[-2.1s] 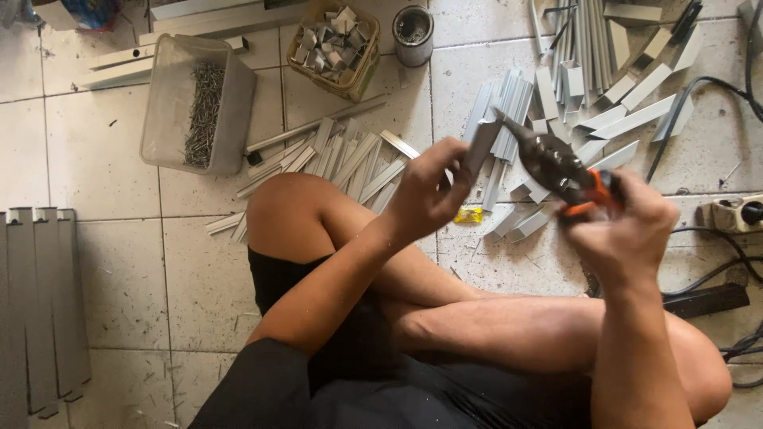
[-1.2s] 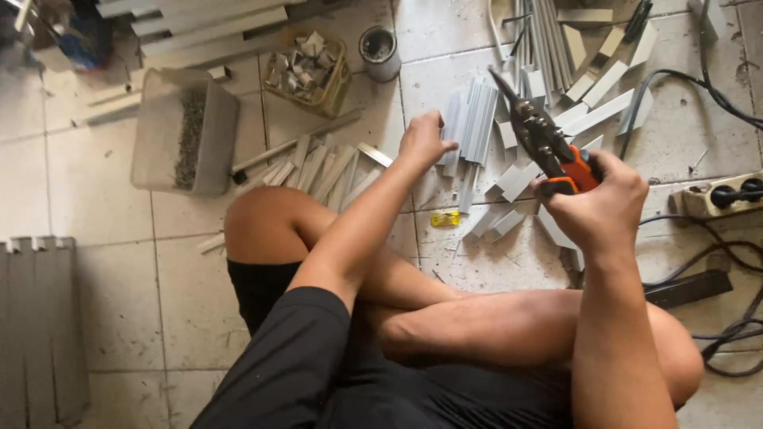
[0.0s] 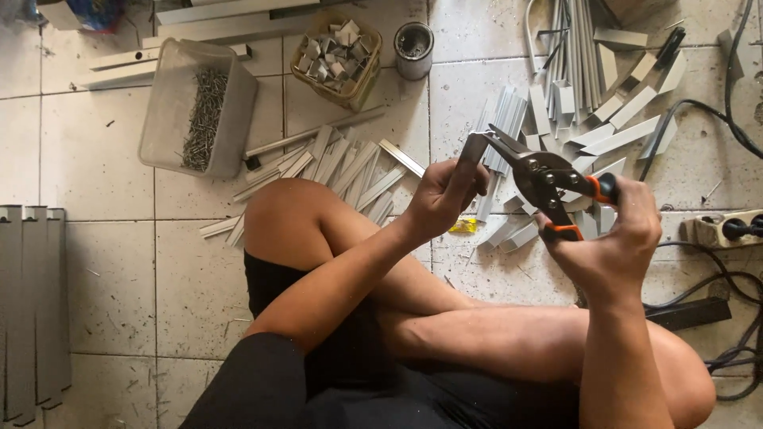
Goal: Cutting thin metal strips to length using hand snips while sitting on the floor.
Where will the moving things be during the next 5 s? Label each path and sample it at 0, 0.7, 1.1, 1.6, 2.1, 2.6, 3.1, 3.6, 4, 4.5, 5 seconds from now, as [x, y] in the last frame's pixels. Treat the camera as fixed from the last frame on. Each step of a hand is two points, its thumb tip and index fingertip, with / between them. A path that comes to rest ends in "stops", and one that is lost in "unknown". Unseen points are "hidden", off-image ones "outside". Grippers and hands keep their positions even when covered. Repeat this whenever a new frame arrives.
orange-handled metal snips: [545, 181] [546, 182] [564, 160] [585, 147] [586, 150] [576, 153] [568, 161] [555, 173] [554, 171] [553, 180] [546, 156]
short aluminium strip: [466, 168] [469, 171] [454, 147] hidden hidden hidden hidden hidden hidden hidden hidden
short aluminium strip: hidden hidden [484, 143] [484, 143] [484, 143] [480, 127] [477, 136] [487, 157] [487, 158] [484, 162] [364, 114]
left hand: [472, 168]/[485, 193] [473, 173]/[483, 207] [450, 149]/[466, 155] [331, 153]/[327, 152] [467, 168]/[459, 141] [464, 154]/[464, 131] [470, 153]/[475, 156] [477, 160]/[494, 195] [477, 161]/[495, 199] [479, 166]/[482, 207] [345, 126]/[351, 109]
right hand: [541, 212]/[590, 184] [548, 210]/[589, 185] [573, 199]/[602, 180] [569, 199]/[616, 176] [567, 208]/[615, 181] [564, 214]/[611, 186] [556, 214]/[603, 183] [546, 211]/[592, 188] [545, 209]/[597, 185] [552, 212]/[590, 187] [548, 203]/[571, 181]

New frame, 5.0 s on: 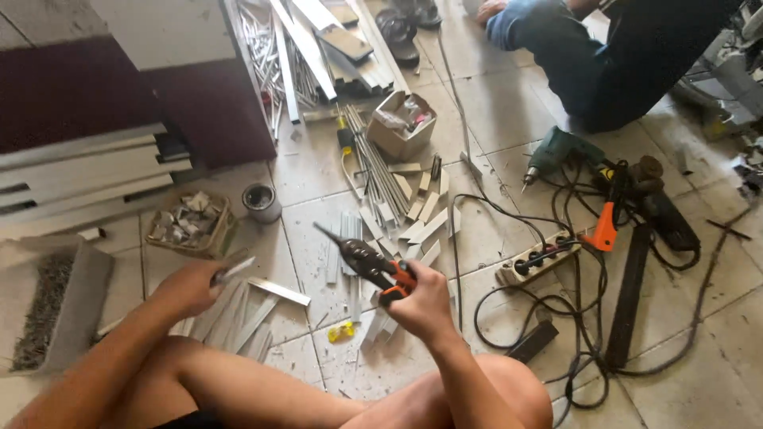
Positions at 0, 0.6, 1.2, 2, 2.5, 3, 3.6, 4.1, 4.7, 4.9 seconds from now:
orange-handled metal snips: [370, 263] [368, 263] [386, 251] stops
left hand: [224, 287]/[229, 273] [223, 317]/[218, 299] [357, 253]/[345, 246] [348, 254]/[354, 257] [355, 248]/[355, 249] [361, 245]/[343, 236] [355, 263]/[349, 247] [343, 254]/[338, 241] [348, 251]/[344, 253] [351, 247]/[343, 253]
right hand: [384, 294]/[392, 275] [391, 301]/[397, 279] [387, 293]/[405, 266] stops

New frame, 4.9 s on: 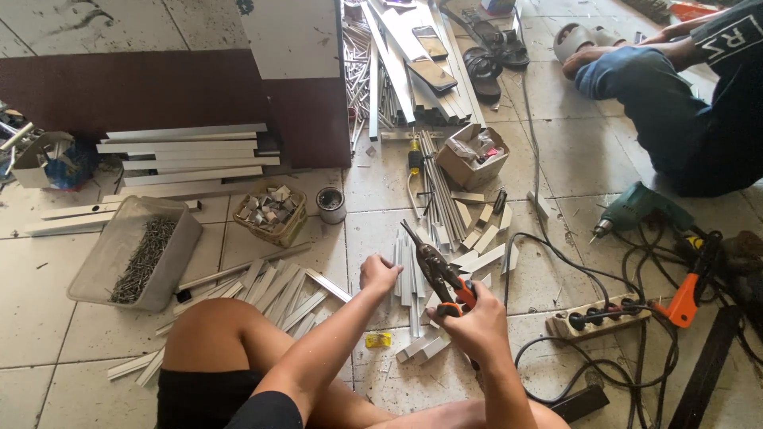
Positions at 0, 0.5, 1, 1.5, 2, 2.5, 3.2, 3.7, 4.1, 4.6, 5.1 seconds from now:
orange-handled metal snips: [436, 269] [447, 278] [440, 285] [430, 287] [430, 288] [447, 276] [454, 277] [450, 280] [454, 283] [450, 295] [446, 294]
short aluminium strip: [397, 265] [389, 261] [380, 283] [381, 287] [379, 285] [347, 273] hidden hidden hidden hidden hidden
short aluminium strip: hidden hidden hidden hidden hidden [398, 281] [398, 281] [398, 281] [398, 259] [390, 287] [383, 286]
left hand: [400, 268]/[391, 272] [386, 254]/[389, 248] [381, 275]/[381, 272] [385, 283]/[386, 277] [382, 283]/[384, 276] [349, 268]/[347, 262] [338, 269]/[337, 267] [401, 289]/[390, 282] [392, 272]/[389, 268] [396, 295]/[396, 285] [394, 296]/[396, 288]
right hand: [428, 315]/[456, 295] [441, 318]/[460, 299] [438, 324]/[463, 296] [432, 317]/[456, 288] [438, 321]/[451, 301] [447, 314]/[469, 308] [459, 314]/[471, 301] [449, 319]/[462, 307] [451, 322]/[467, 306] [455, 332]/[475, 300] [453, 325]/[470, 299]

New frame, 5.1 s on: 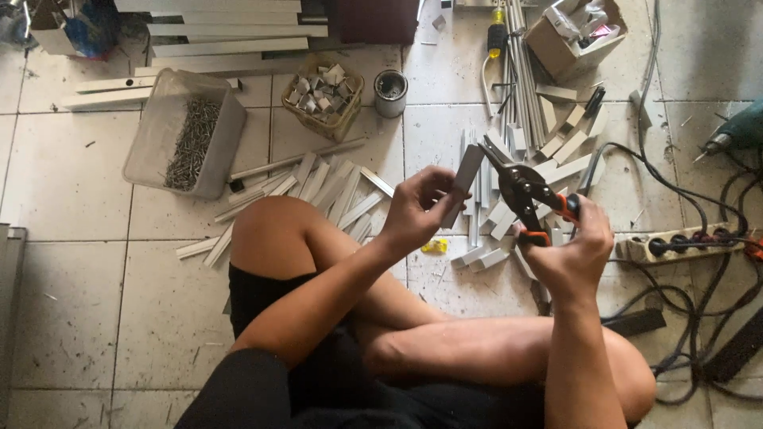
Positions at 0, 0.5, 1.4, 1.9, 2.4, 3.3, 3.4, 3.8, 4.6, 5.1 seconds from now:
orange-handled metal snips: [526, 194] [524, 195] [529, 191] [532, 183] [530, 180] [544, 180] [544, 182] [543, 178] [536, 184] [527, 190]
short aluminium strip: [461, 186] [460, 187] [446, 173] hidden hidden hidden hidden hidden hidden hidden
shiny aluminium strip: [377, 181] [377, 181] [377, 181] [377, 181] [396, 204] [369, 192] stops
short aluminium strip: hidden hidden hidden hidden hidden hidden hidden [451, 171] [469, 181] [450, 188]
left hand: [463, 194]/[466, 184] [463, 195]/[465, 186] [444, 181]/[449, 170] [318, 178]/[319, 176] [375, 200]/[393, 197] [467, 194]/[443, 178] [474, 199]/[448, 181] [449, 193]/[442, 182] [465, 184]/[457, 187] [449, 199]/[451, 187]
right hand: [528, 230]/[557, 203] [527, 232]/[554, 199] [527, 227]/[542, 216] [541, 222]/[553, 211] [522, 221]/[549, 204] [538, 226]/[560, 205] [536, 226]/[559, 205] [530, 224]/[558, 203] [530, 231]/[550, 209] [524, 233]/[551, 207]

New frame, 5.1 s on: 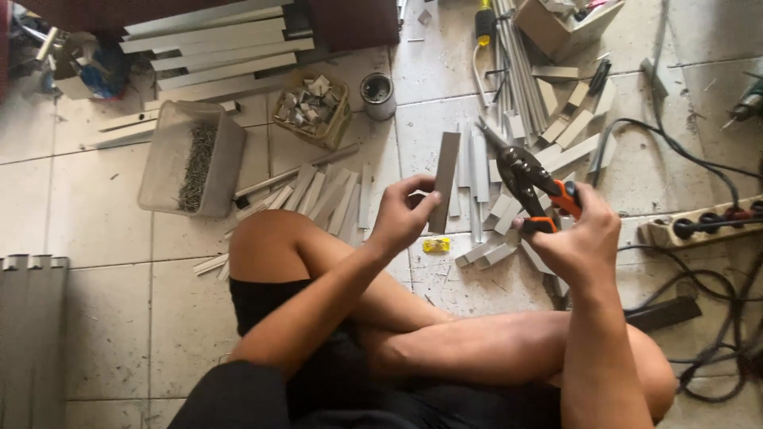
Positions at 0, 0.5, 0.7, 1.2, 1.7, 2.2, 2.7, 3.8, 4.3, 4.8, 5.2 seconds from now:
orange-handled metal snips: [526, 179] [501, 192] [498, 195] [499, 193] [520, 171] [526, 165] [531, 168] [519, 193] [509, 201] [518, 197] [529, 168]
short aluminium strip: [444, 182] [430, 197] [427, 198] [428, 190] [379, 160] hidden hidden hidden hidden hidden hidden
short aluminium strip: [455, 197] [455, 197] [455, 197] [455, 197] [455, 197] [455, 197] [455, 197] [443, 190] [434, 188] [436, 185] hidden
left hand: [443, 194]/[446, 181] [423, 218]/[432, 200] [422, 219]/[429, 199] [418, 217]/[426, 194] [380, 181]/[382, 168] [326, 182]/[324, 180] [450, 189]/[433, 176] [440, 201]/[456, 196] [436, 203]/[446, 194] [431, 198]/[441, 190] [314, 187]/[314, 187]
right hand: [525, 226]/[555, 195] [503, 226]/[540, 194] [502, 230]/[538, 194] [505, 228]/[528, 204] [520, 212]/[547, 196] [524, 214]/[555, 193] [533, 219]/[549, 199] [524, 227]/[560, 192] [509, 232]/[551, 198] [524, 220]/[543, 206] [529, 206]/[555, 185]

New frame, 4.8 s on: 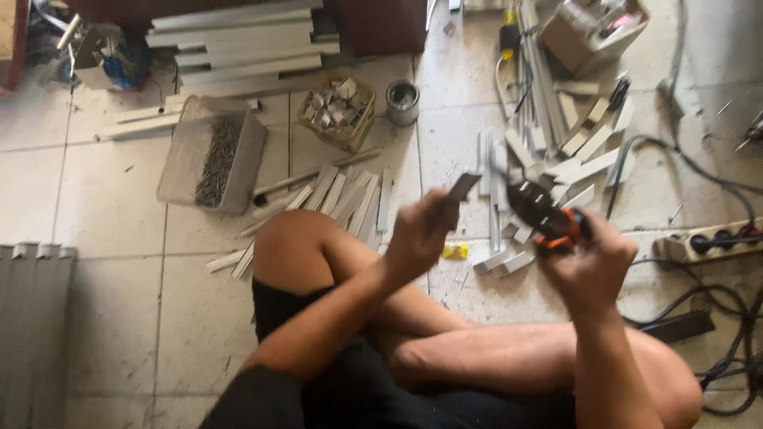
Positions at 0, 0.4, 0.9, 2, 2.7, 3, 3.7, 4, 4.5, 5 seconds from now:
orange-handled metal snips: [536, 209] [546, 181] [559, 173] [559, 174] [526, 202] [520, 205] [557, 176] [556, 171] [576, 175] [564, 176]
aluminium strip: hidden hidden hidden [477, 167] [448, 189] [448, 194] [390, 163] hidden hidden hidden
aluminium channel strip: hidden hidden hidden hidden [476, 204] [476, 204] [476, 204] [476, 204] [476, 204] [472, 183]
left hand: [452, 208]/[463, 201] [326, 195]/[326, 195] [480, 189]/[460, 177] [470, 177]/[466, 170] [437, 224]/[444, 201] [439, 229]/[445, 206] [366, 187]/[370, 173] [313, 200]/[304, 201] [457, 204]/[447, 192] [464, 205]/[467, 195]
right hand: [542, 232]/[561, 218] [546, 218]/[572, 198] [546, 220]/[579, 198] [552, 222]/[582, 196] [516, 235]/[556, 214] [514, 238]/[553, 215] [543, 217]/[570, 202] [544, 216]/[572, 197] [556, 221]/[588, 199] [557, 226]/[584, 200]

